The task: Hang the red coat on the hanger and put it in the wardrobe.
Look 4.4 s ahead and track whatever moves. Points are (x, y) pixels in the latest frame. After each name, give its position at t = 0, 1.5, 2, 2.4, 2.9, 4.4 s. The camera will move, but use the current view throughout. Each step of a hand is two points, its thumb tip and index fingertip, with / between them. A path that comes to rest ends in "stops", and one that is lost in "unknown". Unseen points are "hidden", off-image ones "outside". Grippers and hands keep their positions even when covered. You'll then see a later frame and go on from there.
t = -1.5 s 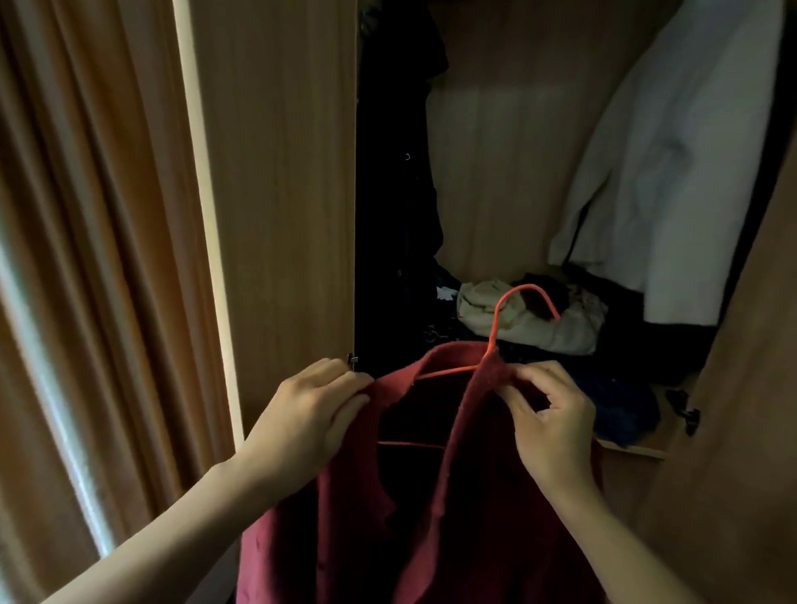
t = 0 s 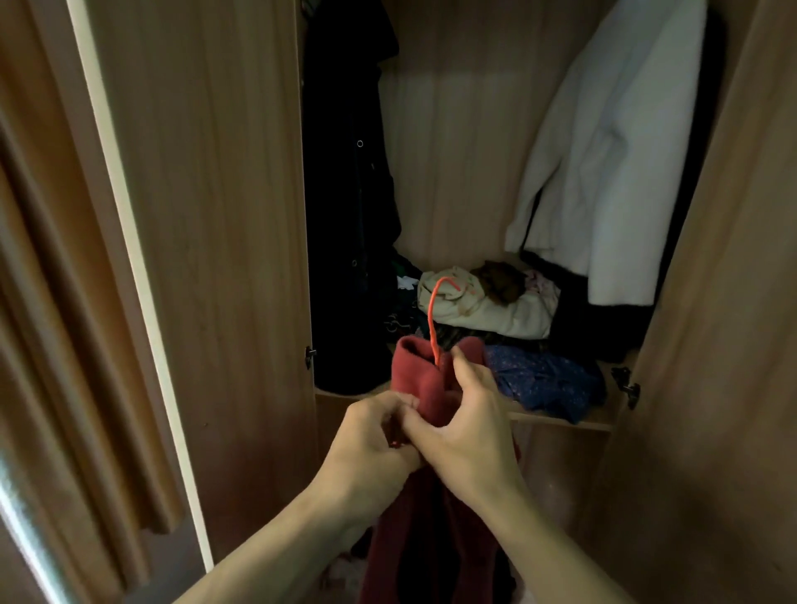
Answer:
red coat with black dashes: (436, 498) (419, 445) (494, 307) (544, 219) (523, 160) (584, 58)
orange hanger: (435, 342) (452, 304) (526, 175) (563, 111) (554, 43) outside
left hand: (422, 454)/(432, 420) (386, 339)/(393, 332) (452, 221)/(460, 219) (497, 158)/(500, 158) (506, 100)/(503, 101) outside
right hand: (397, 406)/(453, 339) (475, 370)/(482, 363) (538, 241)/(548, 237) (573, 174)/(583, 177) (572, 96)/(577, 95) outside

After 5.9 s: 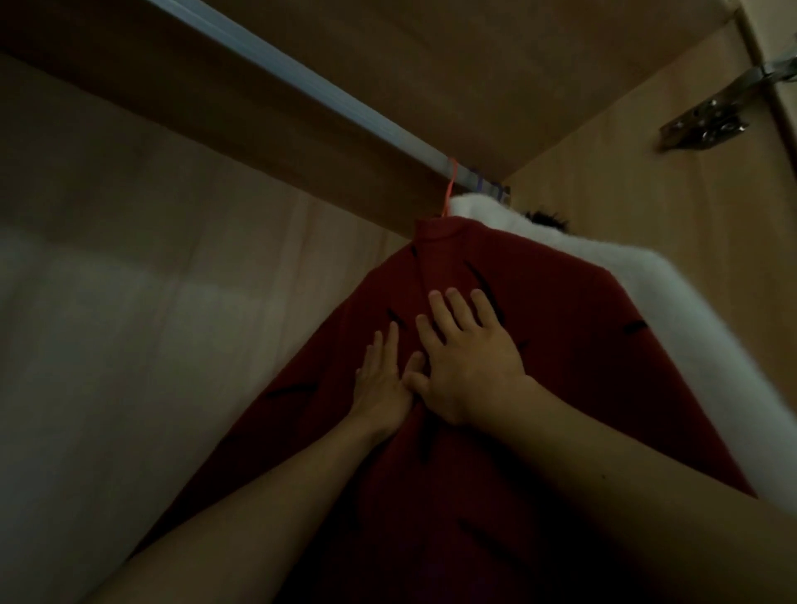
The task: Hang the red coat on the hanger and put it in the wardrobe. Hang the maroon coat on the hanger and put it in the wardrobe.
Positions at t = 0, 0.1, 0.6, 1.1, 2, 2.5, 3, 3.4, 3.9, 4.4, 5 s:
red coat with black dashes: (461, 423) (456, 447) outside outside outside outside outside outside hidden hidden hidden
left hand: (418, 354)/(393, 322) (412, 367)/(388, 336) (389, 543)/(357, 488) outside/(308, 580) unknown
right hand: (407, 362)/(420, 305) (403, 389)/(416, 324) (379, 592)/(399, 477) outside/(361, 570) unknown

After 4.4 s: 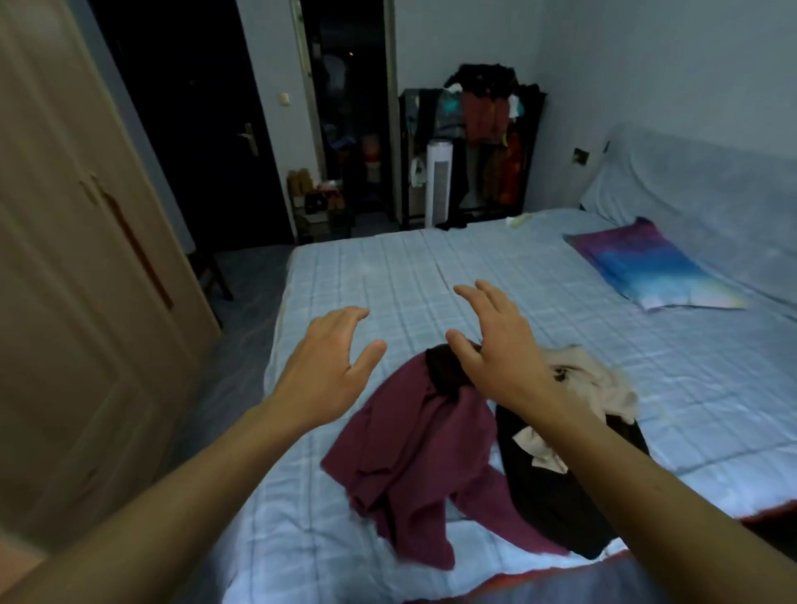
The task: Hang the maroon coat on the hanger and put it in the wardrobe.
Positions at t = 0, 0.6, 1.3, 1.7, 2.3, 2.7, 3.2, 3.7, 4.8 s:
maroon coat: (423, 455) (423, 455) (423, 455) (423, 455) (445, 417) (442, 430) (433, 424) (397, 417) (375, 433)
teal hanger: hidden hidden hidden hidden hidden hidden (464, 333) (431, 328) hidden
left hand: (380, 340)/(363, 307) (432, 301)/(425, 284) (443, 310)/(432, 300) (427, 312)/(418, 307) (437, 344)/(434, 342) (440, 365)/(435, 355) (423, 346)/(426, 340) (374, 336)/(379, 325) (376, 378)/(367, 354)
right hand: (449, 331)/(457, 286) (487, 313)/(496, 286) (483, 310)/(483, 295) (455, 314)/(454, 302) (447, 346)/(451, 339) (450, 367)/(454, 354) (445, 360)/(443, 342) (411, 345)/(401, 331) (392, 373)/(393, 347)

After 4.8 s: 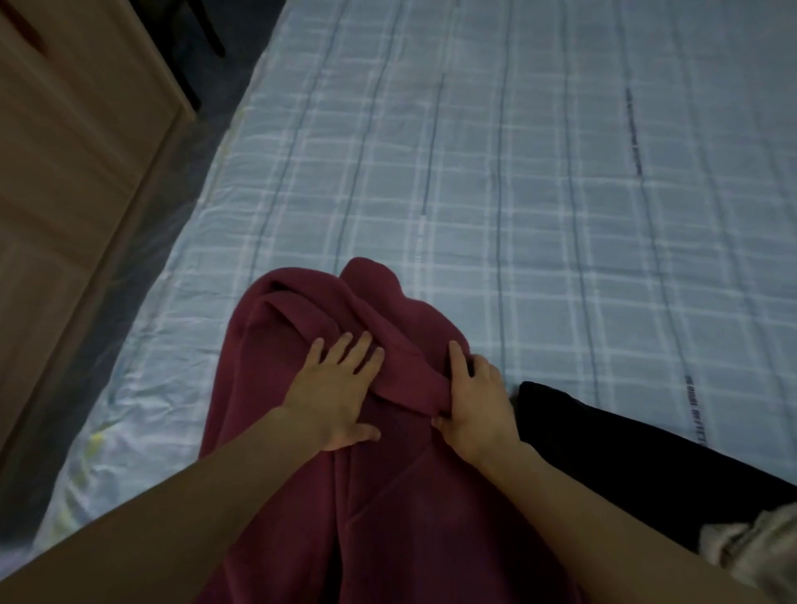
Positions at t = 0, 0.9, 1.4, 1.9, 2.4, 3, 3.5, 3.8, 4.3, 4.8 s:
maroon coat: (367, 448) (364, 449) (367, 404) (344, 472) hidden hidden hidden hidden hidden hidden
left hand: (383, 427)/(383, 338) (447, 331)/(423, 354) unknown
right hand: (430, 413)/(456, 339) (434, 390)/(423, 292) unknown

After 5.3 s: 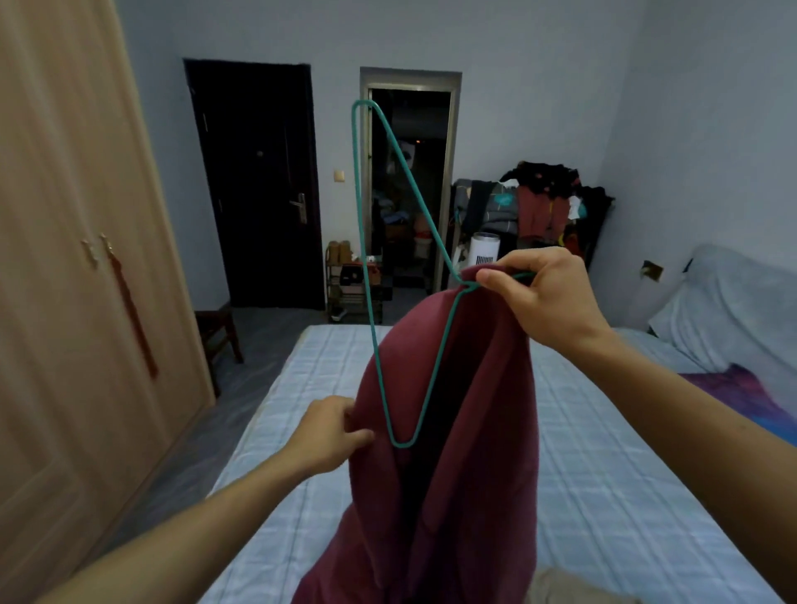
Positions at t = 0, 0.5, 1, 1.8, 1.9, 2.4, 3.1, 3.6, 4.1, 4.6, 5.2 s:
maroon coat: (448, 448) (408, 456) (315, 431) (279, 419) (282, 424) (304, 429) (294, 435) (301, 483) (345, 495) (354, 510) (357, 501)
teal hanger: (417, 284) (441, 360) (429, 345) (448, 404) (453, 408) (487, 399) (460, 399) (399, 392) (435, 441) (442, 427) (450, 394)
left hand: (373, 439)/(370, 428) (300, 292)/(305, 292) (297, 240)/(302, 240) (272, 222)/(271, 224) (273, 226)/(273, 226) (294, 239)/(295, 240) (304, 236)/(305, 237) (410, 279)/(412, 283) (414, 315)/(420, 316) (426, 368)/(435, 369) (401, 369)/(421, 349)
right hand: (479, 269)/(475, 271) (507, 340)/(514, 335) (498, 307)/(508, 310) (450, 345)/(482, 340) (455, 346)/(487, 340) (479, 342)/(512, 338) (444, 344)/(479, 339) (370, 367)/(395, 354) (439, 281)/(440, 278) (457, 265)/(455, 262) (415, 255)/(432, 234)

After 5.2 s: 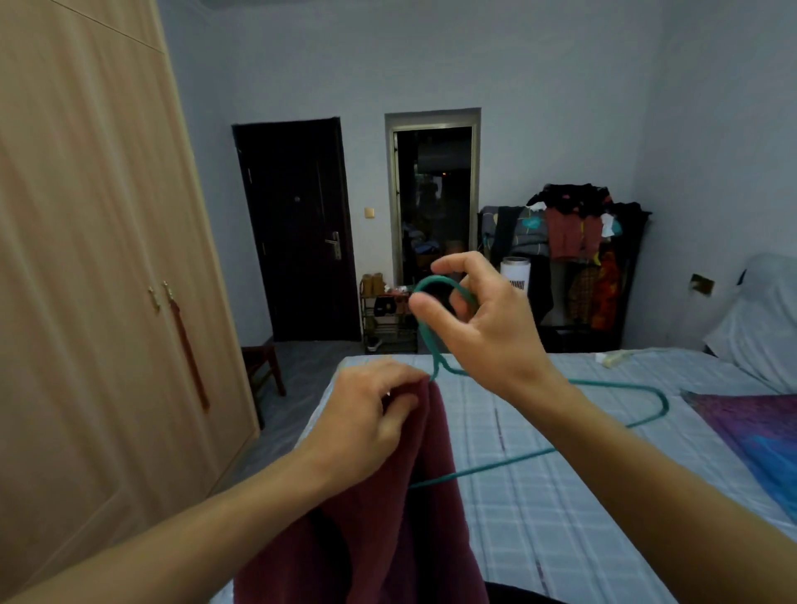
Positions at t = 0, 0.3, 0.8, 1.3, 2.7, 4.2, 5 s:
maroon coat: (374, 517) (351, 496) (319, 453) (300, 471) (361, 470) (364, 467) (413, 464)
teal hanger: (455, 417) (424, 386) (416, 307) (389, 305) (375, 389) (358, 359) (450, 342)
left hand: (412, 395)/(429, 376) (376, 363)/(393, 346) (353, 284)/(369, 264) (324, 290)/(341, 274) (306, 351)/(326, 348) (319, 332)/(336, 319) (346, 314)/(354, 304)
right hand: (415, 294)/(431, 274) (437, 363)/(452, 307) (393, 476)/(413, 427) (352, 454)/(346, 439) (494, 331)/(497, 313) (453, 352)/(445, 345) (476, 344)/(471, 335)

